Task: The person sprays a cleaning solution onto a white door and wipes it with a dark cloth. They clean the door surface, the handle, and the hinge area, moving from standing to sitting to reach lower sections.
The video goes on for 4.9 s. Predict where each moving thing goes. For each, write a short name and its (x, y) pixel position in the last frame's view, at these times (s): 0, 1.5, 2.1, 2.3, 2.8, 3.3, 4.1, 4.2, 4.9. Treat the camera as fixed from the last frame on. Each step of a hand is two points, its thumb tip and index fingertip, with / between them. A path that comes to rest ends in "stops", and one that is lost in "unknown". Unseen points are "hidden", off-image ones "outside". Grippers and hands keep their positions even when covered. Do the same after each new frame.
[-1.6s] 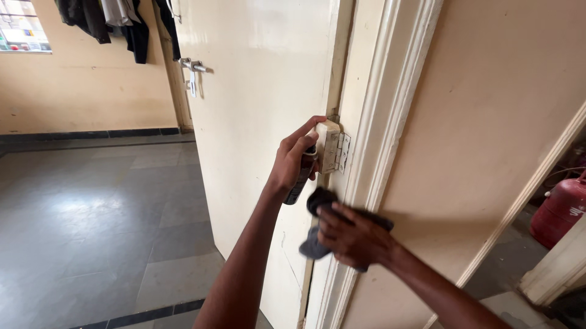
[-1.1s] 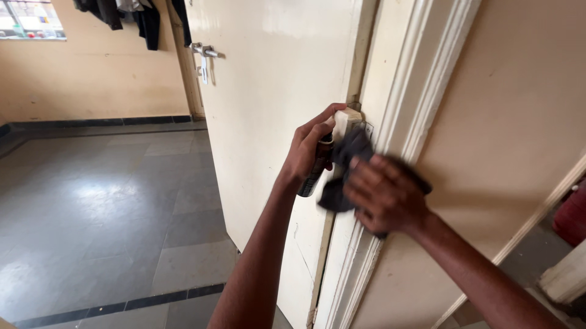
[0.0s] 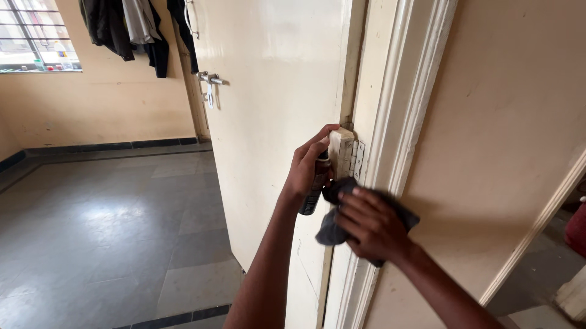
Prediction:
dark grey cloth: (359, 218) (354, 188) (374, 181) (360, 226) (380, 162) (381, 149) (377, 168) (360, 203) (354, 235)
maroon and black spray can: (314, 185) (300, 176) (332, 166) (328, 171) (328, 177) (319, 182) stops
left hand: (324, 140)/(339, 127) (328, 142)/(328, 127) (340, 127)/(354, 126) (336, 134)/(352, 134) (336, 141)/(349, 130) (330, 149)/(349, 134) (330, 160)/(352, 134) stops
right hand: (347, 234)/(339, 221) (352, 206)/(338, 188) (362, 199)/(361, 175) (354, 231)/(344, 210) (370, 178)/(372, 147) (390, 170)/(376, 142) (369, 195)/(366, 163) (351, 227)/(351, 197) (344, 256)/(347, 226)

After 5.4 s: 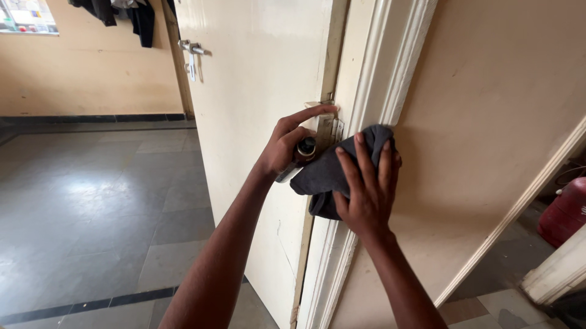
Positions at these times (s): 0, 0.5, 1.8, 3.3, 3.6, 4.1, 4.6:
dark grey cloth: (343, 170) (339, 213) (306, 174) (306, 184) (308, 185) (336, 145) (374, 94)
maroon and black spray can: (297, 157) (309, 219) (379, 170) (384, 202) (392, 204) (381, 207) (412, 195)
left hand: (310, 134)/(331, 106) (312, 184)/(309, 158) (321, 171)/(314, 155) (352, 196)/(308, 165) (355, 199)/(312, 166) (370, 148)/(380, 104) (409, 88)/(409, 18)
right hand: (338, 189)/(342, 158) (338, 215)/(341, 192) (359, 164)/(379, 127) (400, 183)/(403, 146) (380, 190)/(398, 152) (369, 196)/(385, 163) (392, 183)/(416, 145)

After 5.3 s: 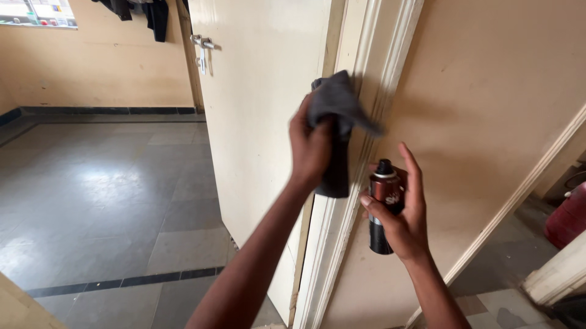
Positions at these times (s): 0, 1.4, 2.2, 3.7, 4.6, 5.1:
dark grey cloth: (337, 123) (294, 191) (288, 201) (321, 193) (336, 137) (318, 195)
maroon and black spray can: (384, 207) (358, 214) (335, 241) (361, 211) (372, 199) (367, 214)
left hand: (327, 122)/(330, 94) (260, 159)/(276, 164) (292, 175)/(285, 173) (330, 193)/(317, 163) (351, 150)/(363, 123) (339, 210)/(351, 186)
right hand: (364, 198)/(389, 151) (345, 204)/(340, 165) (323, 255)/(303, 205) (348, 195)/(360, 168) (367, 188)/(387, 164) (362, 198)/(382, 172)

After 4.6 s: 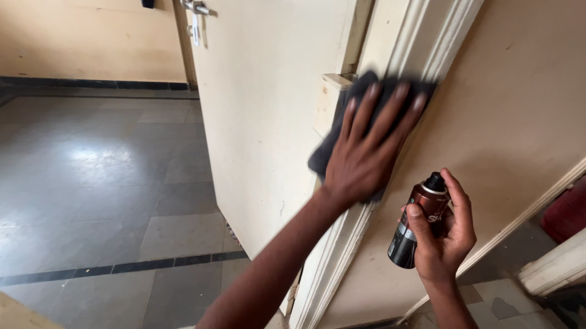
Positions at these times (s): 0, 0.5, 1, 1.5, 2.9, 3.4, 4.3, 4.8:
dark grey cloth: (368, 133) (337, 204) (367, 120) (371, 81) (330, 110) (296, 17) outside outside
maroon and black spray can: (418, 221) (418, 248) (414, 232) (477, 136) (423, 127) outside outside outside
left hand: (386, 149)/(412, 115) (361, 223)/(382, 197) (390, 137)/(421, 86) (383, 83)/(412, 19) (321, 97)/(306, 57) outside outside outside
right hand: (412, 207)/(442, 174) (409, 224)/(441, 188) (397, 212)/(430, 171) (433, 123)/(474, 53) (387, 113)/(407, 55) outside outside outside

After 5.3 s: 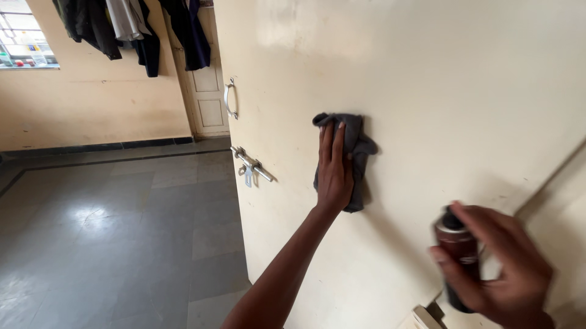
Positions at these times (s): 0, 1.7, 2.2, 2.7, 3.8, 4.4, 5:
dark grey cloth: (344, 159) (315, 153) (299, 150) (293, 158) (279, 162) (298, 202) (267, 182)
maroon and black spray can: (458, 259) hidden (381, 252) (345, 228) (301, 227) (303, 241) (305, 262)
left hand: (345, 154)/(342, 126) (317, 159)/(320, 151) (301, 154)/(304, 148) (296, 163)/(296, 152) (280, 165)/(278, 151) (300, 218)/(301, 208) (271, 183)/(263, 173)

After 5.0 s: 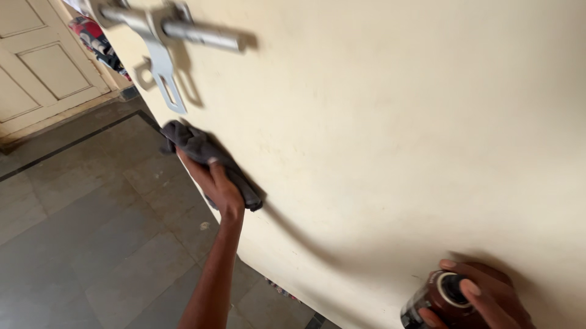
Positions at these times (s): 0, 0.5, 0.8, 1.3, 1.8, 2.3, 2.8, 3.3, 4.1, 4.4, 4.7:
dark grey cloth: (209, 163) (200, 135) (308, 206) (285, 199) (393, 247) (389, 253) (398, 252) (389, 246) (381, 178) (330, 193) (335, 204)
maroon and black spray can: (440, 302) (437, 312) (419, 310) (465, 324) outside outside outside outside (529, 321) (511, 290) (534, 273)
left hand: (220, 160)/(187, 148) (209, 132)/(173, 114) (321, 223)/(310, 191) (306, 200)/(271, 175) (423, 254)/(389, 215) (424, 252)/(390, 221) (427, 256)/(402, 218) (419, 255)/(399, 218) (399, 197)/(408, 163) (342, 214)/(358, 184) (354, 202)/(346, 173)
right hand: (424, 305)/(462, 274) (420, 319)/(443, 292) (410, 312)/(427, 289) (458, 309)/(498, 301) (533, 319)/(574, 300) outside/(567, 312) (553, 328)/outside outside/(584, 322) (509, 298)/(547, 276) (486, 269)/(499, 235) (523, 252)/(559, 230)

